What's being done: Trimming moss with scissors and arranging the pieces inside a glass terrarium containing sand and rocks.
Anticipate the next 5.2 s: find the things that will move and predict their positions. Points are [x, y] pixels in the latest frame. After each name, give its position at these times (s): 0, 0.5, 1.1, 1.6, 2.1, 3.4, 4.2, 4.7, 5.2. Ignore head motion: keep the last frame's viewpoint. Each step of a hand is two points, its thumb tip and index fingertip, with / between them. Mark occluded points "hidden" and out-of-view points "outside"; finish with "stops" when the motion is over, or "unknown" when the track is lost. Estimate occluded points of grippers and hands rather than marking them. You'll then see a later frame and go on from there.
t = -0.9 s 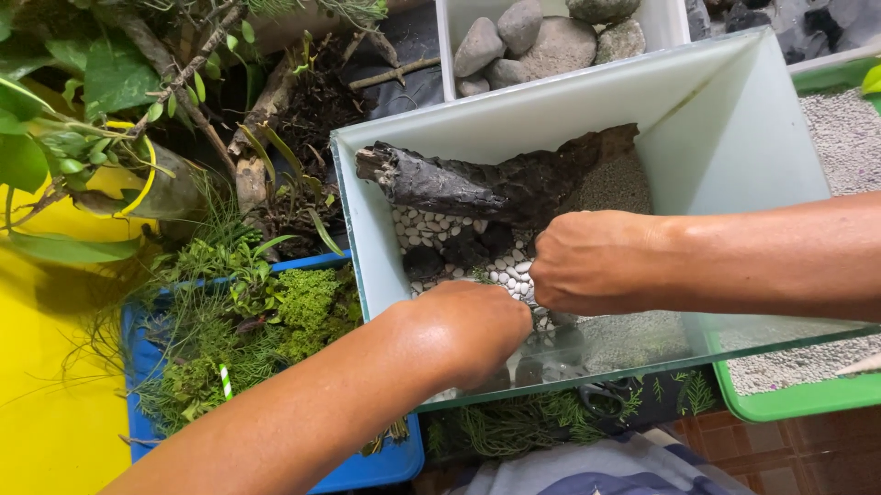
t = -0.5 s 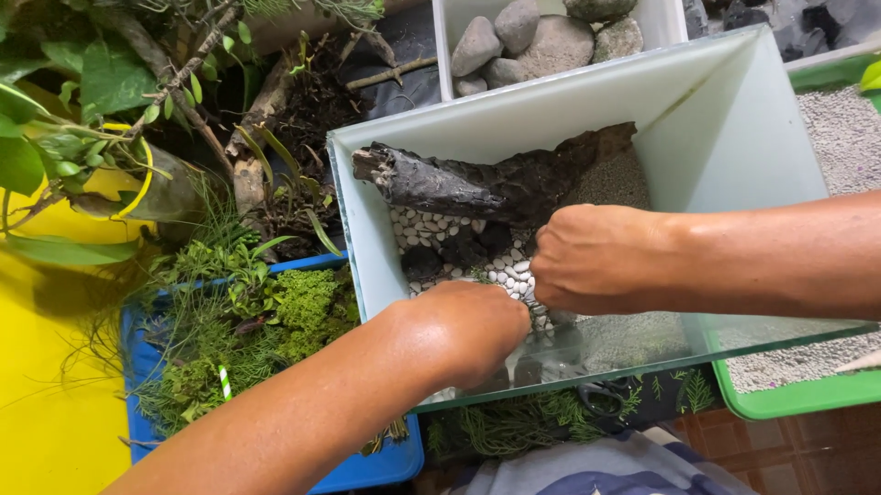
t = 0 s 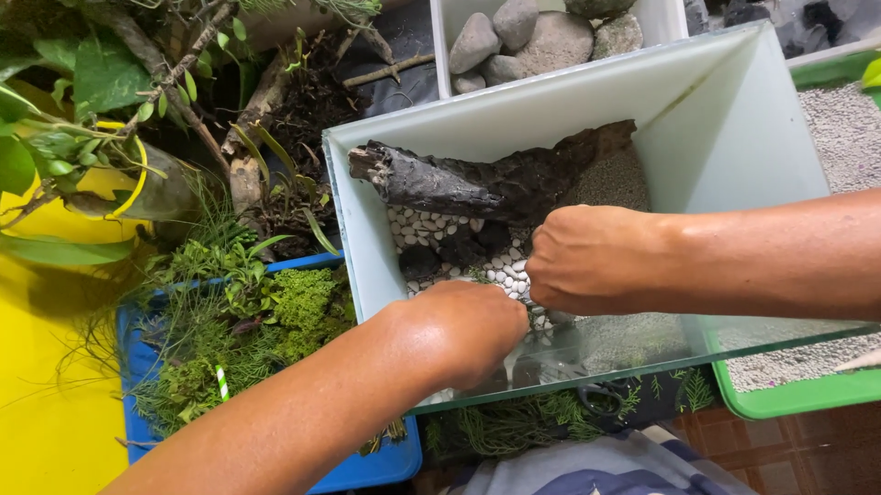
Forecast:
small green moss sprig: hidden hidden hidden hidden hidden [530, 312] [530, 317] [536, 332] [542, 347]
left hand: [482, 347]/[484, 359] [482, 345]/[485, 359] [479, 343]/[487, 356] [477, 346]/[488, 355] [475, 347]/[486, 357] [474, 347]/[483, 360] [479, 357]/[484, 358] [474, 347]/[491, 358] outside
right hand: [561, 274]/[581, 277] [556, 281]/[574, 286] [556, 284]/[577, 287] [563, 274]/[584, 280] [565, 272]/[588, 280] [556, 284]/[585, 285] [563, 275]/[590, 284] [603, 236]/[637, 249] [839, 302]/[811, 258]

